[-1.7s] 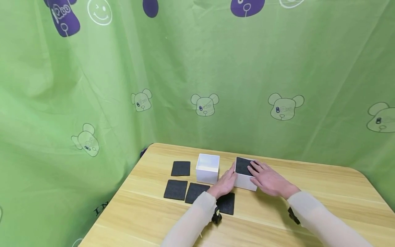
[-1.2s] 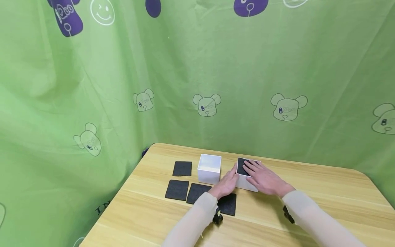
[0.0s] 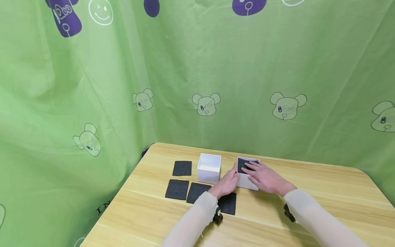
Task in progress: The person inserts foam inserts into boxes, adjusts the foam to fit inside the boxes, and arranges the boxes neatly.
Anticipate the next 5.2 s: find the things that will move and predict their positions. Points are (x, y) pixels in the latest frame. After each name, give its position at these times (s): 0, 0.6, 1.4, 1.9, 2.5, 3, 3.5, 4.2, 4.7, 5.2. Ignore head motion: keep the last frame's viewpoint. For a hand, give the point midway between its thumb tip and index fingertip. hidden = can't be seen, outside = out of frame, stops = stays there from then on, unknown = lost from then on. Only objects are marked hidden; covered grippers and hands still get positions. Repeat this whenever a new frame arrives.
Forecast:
left hand: (247, 166) (247, 165) (248, 165) (248, 165) (248, 165) (249, 167) (241, 177) (213, 184) (197, 184) (189, 186)
right hand: (254, 172) (255, 171) (254, 171) (254, 171) (255, 171) (255, 170) (254, 170) (236, 164) (227, 163) (226, 162)

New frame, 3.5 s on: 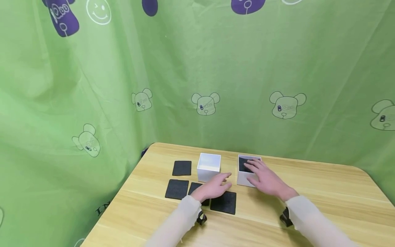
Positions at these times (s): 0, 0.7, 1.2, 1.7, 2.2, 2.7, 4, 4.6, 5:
left hand: (241, 177) (213, 184) (196, 184) (189, 186) stops
right hand: (254, 169) (236, 164) (227, 163) (226, 162) unknown

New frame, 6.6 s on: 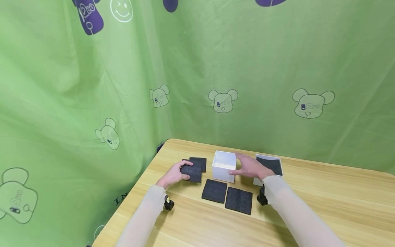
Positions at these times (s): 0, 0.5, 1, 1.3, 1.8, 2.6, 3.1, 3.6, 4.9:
black foam insert: (191, 172) (204, 160) (214, 158) (216, 158) (218, 157) (224, 158) stops
left hand: (201, 170) (211, 156) (221, 154) (224, 154) (226, 153) (232, 154) stops

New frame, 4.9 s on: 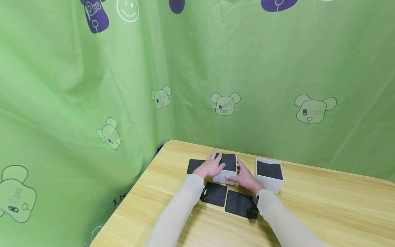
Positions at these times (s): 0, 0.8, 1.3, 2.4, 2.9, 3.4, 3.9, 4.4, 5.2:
left hand: (232, 157) (233, 159) (240, 165) (243, 166) (243, 166) (240, 167) stops

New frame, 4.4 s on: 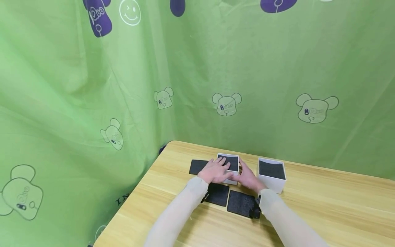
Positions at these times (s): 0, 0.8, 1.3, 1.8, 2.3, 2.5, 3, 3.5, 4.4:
left hand: (241, 167) (239, 166) (227, 159) (213, 165) (211, 165) (211, 166) (212, 167) stops

